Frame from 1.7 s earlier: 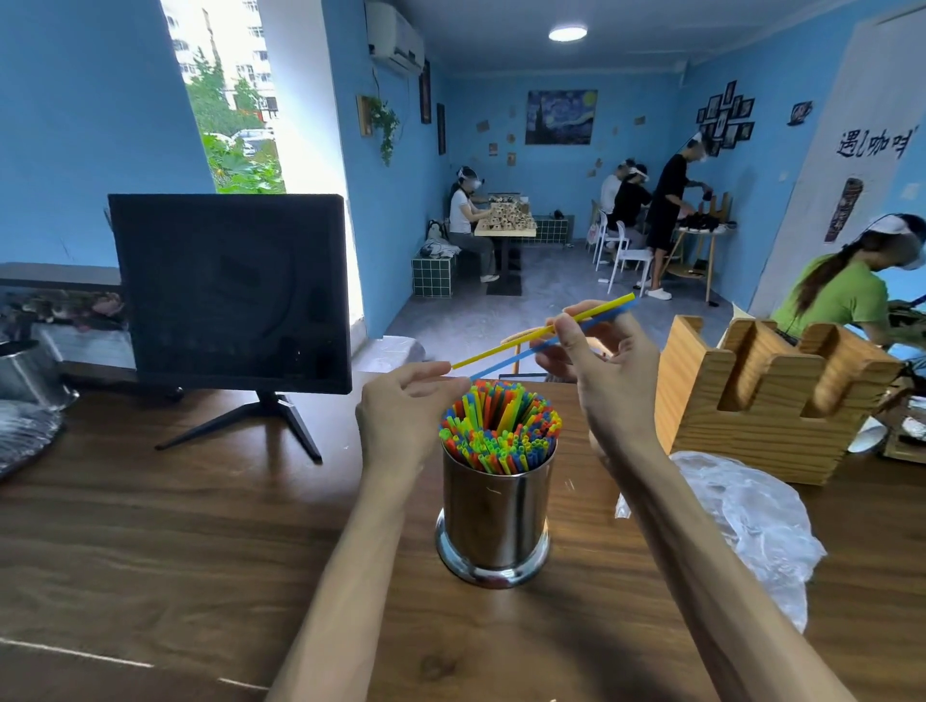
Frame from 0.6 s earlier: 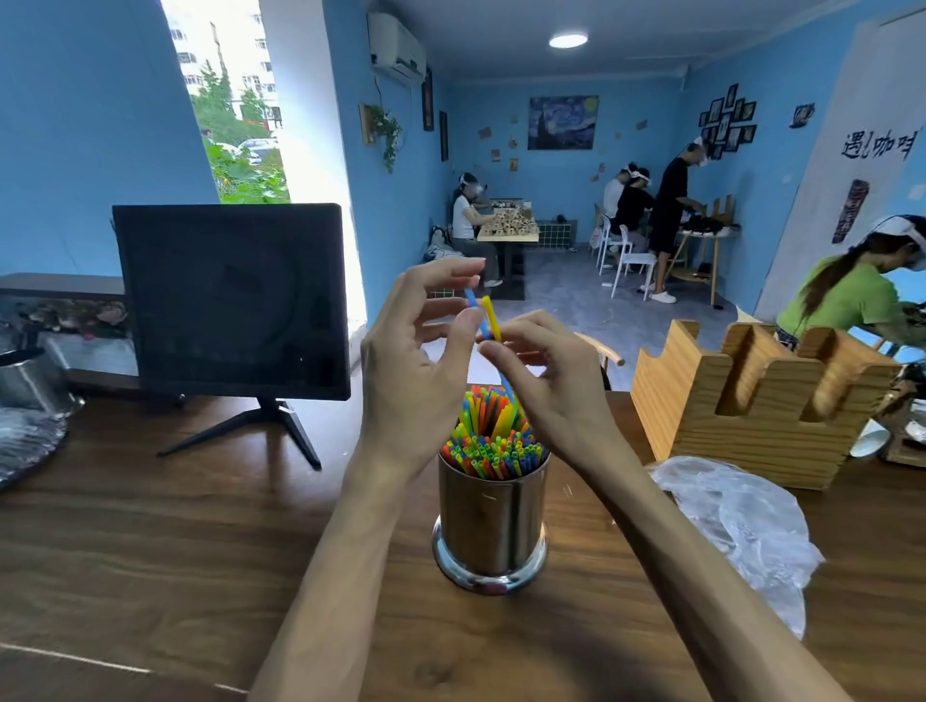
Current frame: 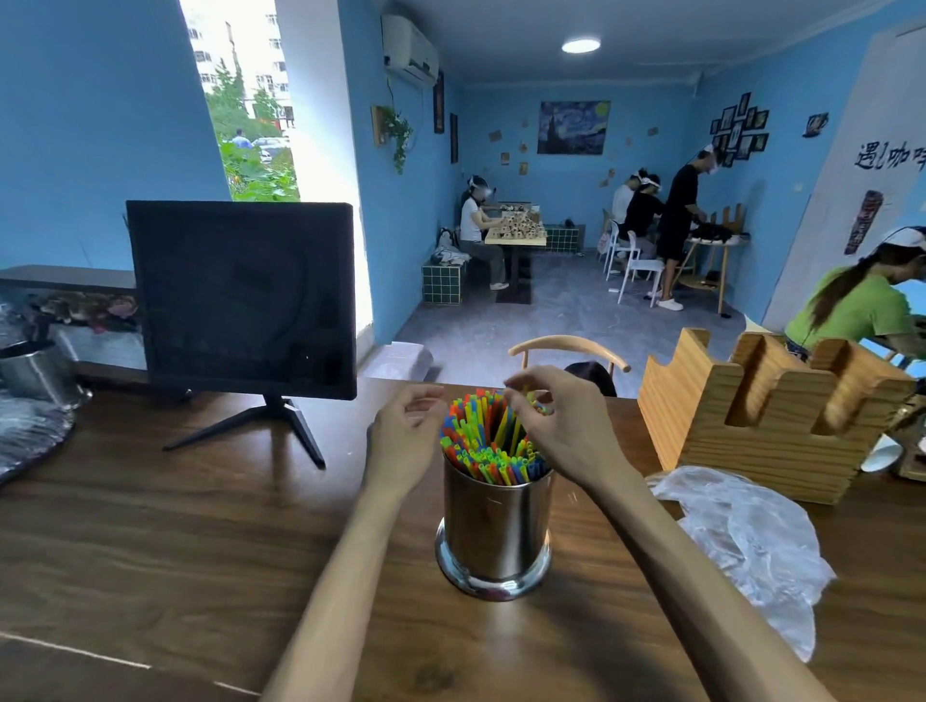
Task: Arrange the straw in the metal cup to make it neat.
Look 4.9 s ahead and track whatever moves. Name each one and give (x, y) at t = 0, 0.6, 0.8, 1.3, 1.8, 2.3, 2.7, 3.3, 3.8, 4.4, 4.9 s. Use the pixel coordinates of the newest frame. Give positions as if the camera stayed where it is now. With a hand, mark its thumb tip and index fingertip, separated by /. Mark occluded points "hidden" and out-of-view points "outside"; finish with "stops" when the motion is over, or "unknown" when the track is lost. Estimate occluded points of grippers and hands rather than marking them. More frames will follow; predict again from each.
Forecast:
orange-red straws: hidden hidden hidden (480, 345) (518, 317) (520, 358) (513, 375) hidden hidden hidden hidden
green straw: hidden hidden hidden hidden hidden hidden hidden (441, 314) (530, 327) (526, 394) hidden
left hand: (440, 396)/(441, 386) (495, 384)/(486, 389) (495, 382)/(484, 385) (482, 276)/(479, 276) (486, 408)/(485, 357) (472, 394)/(476, 390) (475, 390)/(478, 374) (390, 229)/(386, 216) (440, 343)/(434, 332) (470, 401)/(464, 400) (493, 387)/(483, 394)
right hand: (508, 392)/(506, 382) (511, 405)/(509, 402) (511, 404)/(511, 402) (508, 349)/(483, 381) (503, 335)/(497, 337) (507, 394)/(549, 285) (486, 392)/(502, 322) (494, 356)/(491, 399) (592, 306)/(585, 308) (528, 362)/(526, 368) (505, 405)/(507, 405)

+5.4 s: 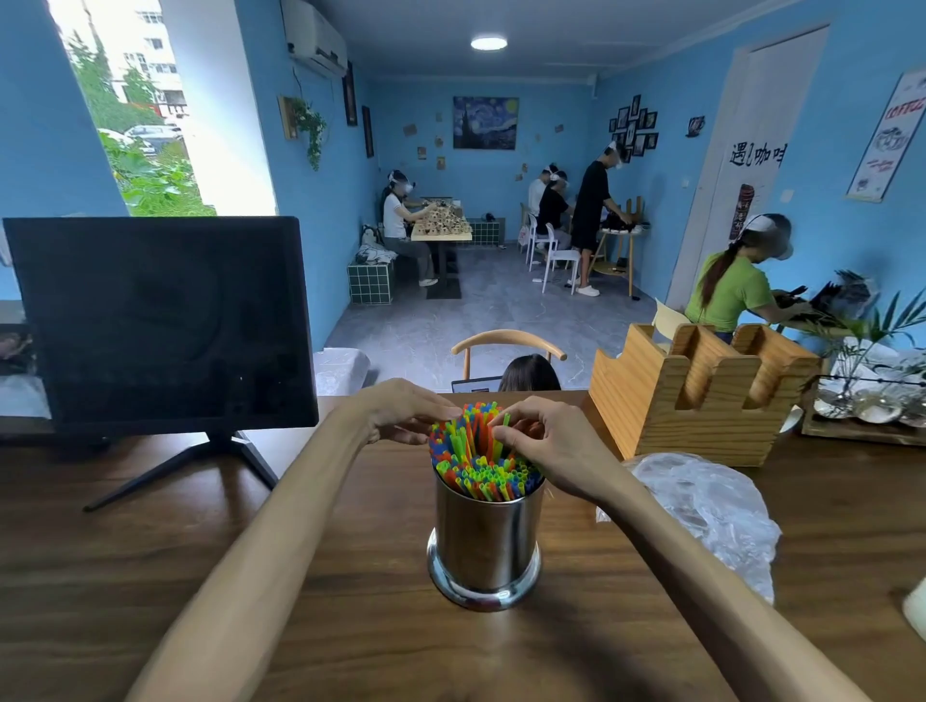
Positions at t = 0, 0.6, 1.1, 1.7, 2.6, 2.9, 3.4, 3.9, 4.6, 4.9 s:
green straw: hidden hidden (478, 344) (529, 329) (513, 418) hidden hidden hidden hidden hidden
orange-red straw: hidden hidden (459, 414) (459, 414) (467, 387) (469, 377) (493, 322) (538, 372) hidden hidden
left hand: (462, 413)/(454, 416) (476, 401)/(482, 373) (471, 269)/(478, 246) (445, 326)/(436, 329) (458, 395)/(458, 396) (476, 327)/(479, 316) (418, 284)/(414, 284) (482, 392)/(481, 400) (483, 412)/(501, 409) (460, 411)/(480, 408)
right hand: (495, 431)/(494, 425) (498, 434)/(497, 429) (480, 386)/(483, 351) (571, 324)/(571, 325) (490, 406)/(496, 379) (493, 410)/(486, 407) (550, 340)/(535, 345) (535, 346)/(546, 296) (526, 400)/(545, 417) (525, 420)/(524, 431)

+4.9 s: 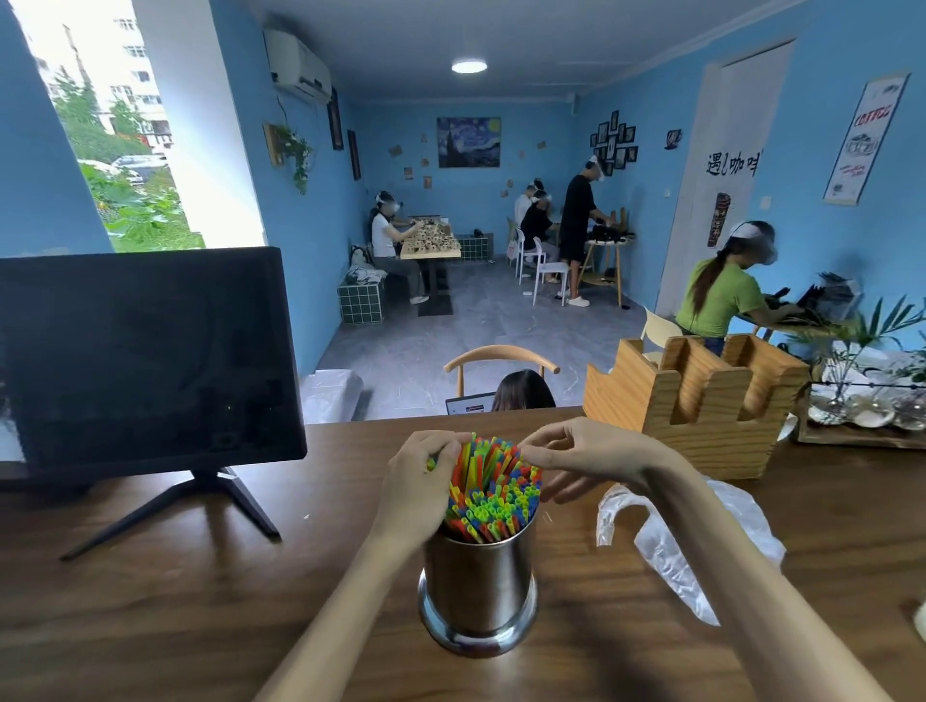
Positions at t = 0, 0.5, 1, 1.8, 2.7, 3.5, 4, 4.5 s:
yellow straw: hidden hidden hidden hidden hidden (429, 362) (515, 379) hidden
bunch of colorful straws: (489, 491) (469, 478) stops
left hand: (451, 439)/(471, 435) (398, 444)/(407, 429) (412, 473)/(440, 459) (456, 425)/(465, 424) (446, 424)/(441, 417) (361, 312)/(359, 313) (436, 416)/(437, 418) (436, 400)/(437, 405)
right hand: (517, 448)/(518, 457) (515, 413)/(482, 431) (532, 424)/(490, 422) (493, 431)/(490, 444) (489, 430)/(486, 426) (490, 396)/(481, 396) (543, 333)/(533, 323) (469, 431)/(475, 437)

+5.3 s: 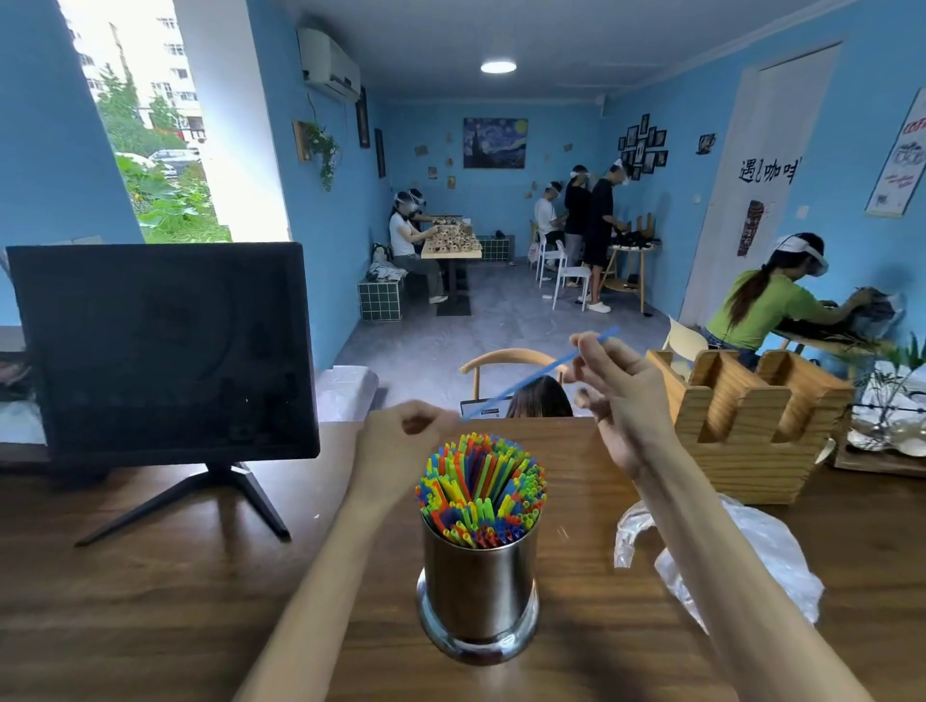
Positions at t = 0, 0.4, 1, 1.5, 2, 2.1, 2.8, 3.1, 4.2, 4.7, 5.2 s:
blue straw: (538, 376) (517, 425) hidden hidden hidden hidden hidden hidden hidden hidden hidden
blue straw: hidden hidden (473, 430) (459, 355) (528, 400) (516, 431) hidden hidden hidden hidden hidden
pair of blue straws: hidden hidden hidden hidden hidden hidden hidden hidden (510, 336) (431, 350) (448, 384)
left hand: (453, 408)/(454, 417) (485, 425)/(490, 415) (478, 391)/(493, 396) (386, 301)/(397, 297) (461, 419)/(460, 425) (460, 410)/(465, 409) (484, 435)/(492, 436) (482, 435)/(491, 435) (471, 377)/(479, 429) (433, 348)/(435, 336) (462, 362)/(408, 284)
right hand: (581, 343)/(568, 348) (509, 407)/(514, 376) (529, 404)/(521, 413) (518, 393)/(516, 407) (576, 318)/(563, 327) (542, 344)/(535, 343) (501, 432)/(508, 455) (504, 432)/(511, 456) (561, 282)/(569, 265) (489, 435)/(490, 417) (473, 468)/(477, 439)

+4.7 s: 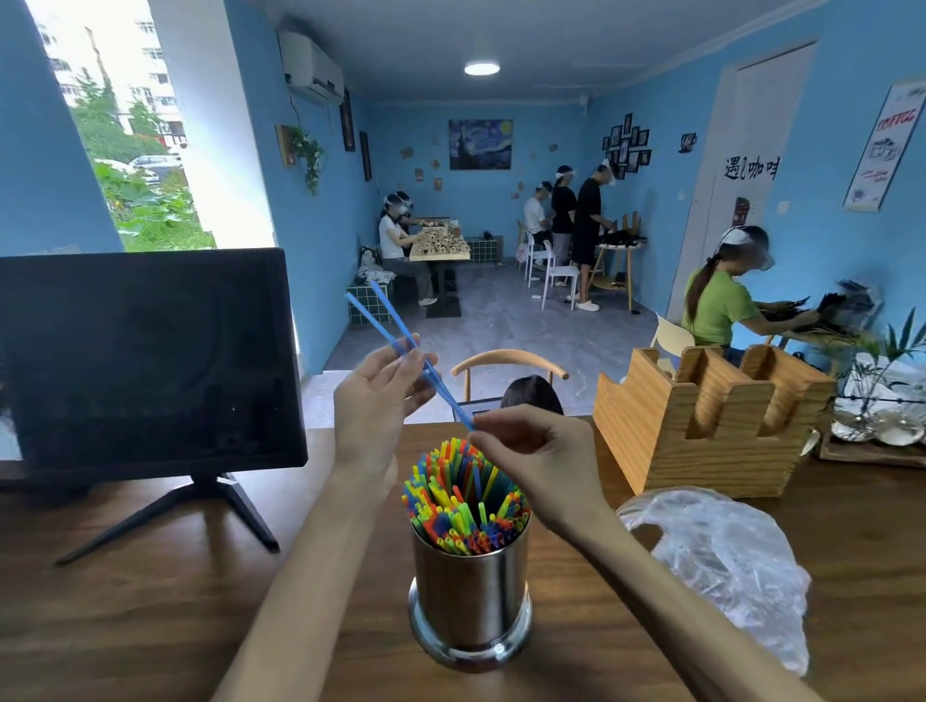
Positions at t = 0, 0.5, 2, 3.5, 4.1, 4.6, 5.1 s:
pair of blue straws: (415, 355) (434, 388) hidden hidden hidden hidden hidden
left hand: (418, 352)/(420, 340) (446, 365)/(390, 288) (504, 555)/(498, 506) (430, 439)/(437, 444) (443, 447)/(436, 452) (442, 435)/(438, 431) (425, 414)/(420, 404)
right hand: (477, 438)/(477, 420) (462, 472)/(464, 443) (504, 466)/(504, 462) (512, 500)/(485, 492) (510, 500)/(485, 493) (507, 502)/(484, 498) (496, 500)/(485, 498)

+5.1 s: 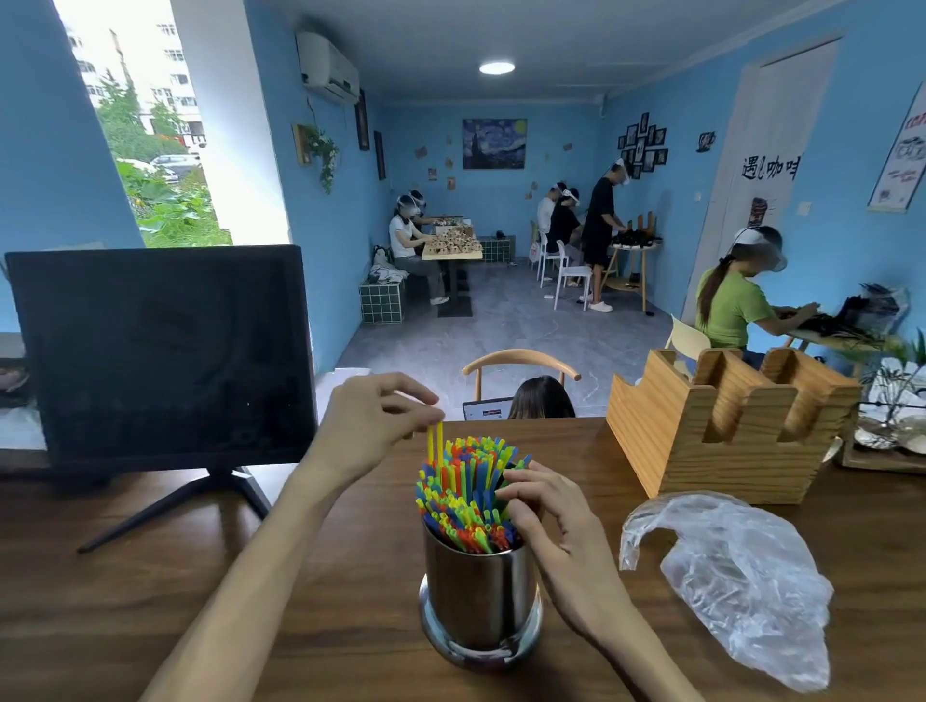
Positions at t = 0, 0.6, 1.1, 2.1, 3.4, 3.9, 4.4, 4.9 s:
yellow straw: (431, 446) (460, 385) (544, 428) hidden hidden hidden hidden hidden
yellow straw: (441, 446) (435, 441) (470, 423) (535, 390) hidden hidden hidden hidden
pair of yellow and green straws: hidden hidden hidden hidden (494, 421) (504, 381) (477, 464) hidden
left hand: (439, 412)/(434, 402) (379, 336)/(374, 338) (442, 431)/(440, 416) (440, 437)/(441, 431) (511, 434)/(509, 420) (488, 473)/(489, 421) (478, 446)/(483, 429) (469, 539)/(469, 502)
right hand: (510, 500)/(498, 498) (537, 423)/(513, 415) (563, 374)/(561, 395) (582, 353)/(564, 350) (497, 385)/(478, 413) (494, 395)/(490, 383) (471, 465)/(474, 463) (475, 466)/(474, 462)

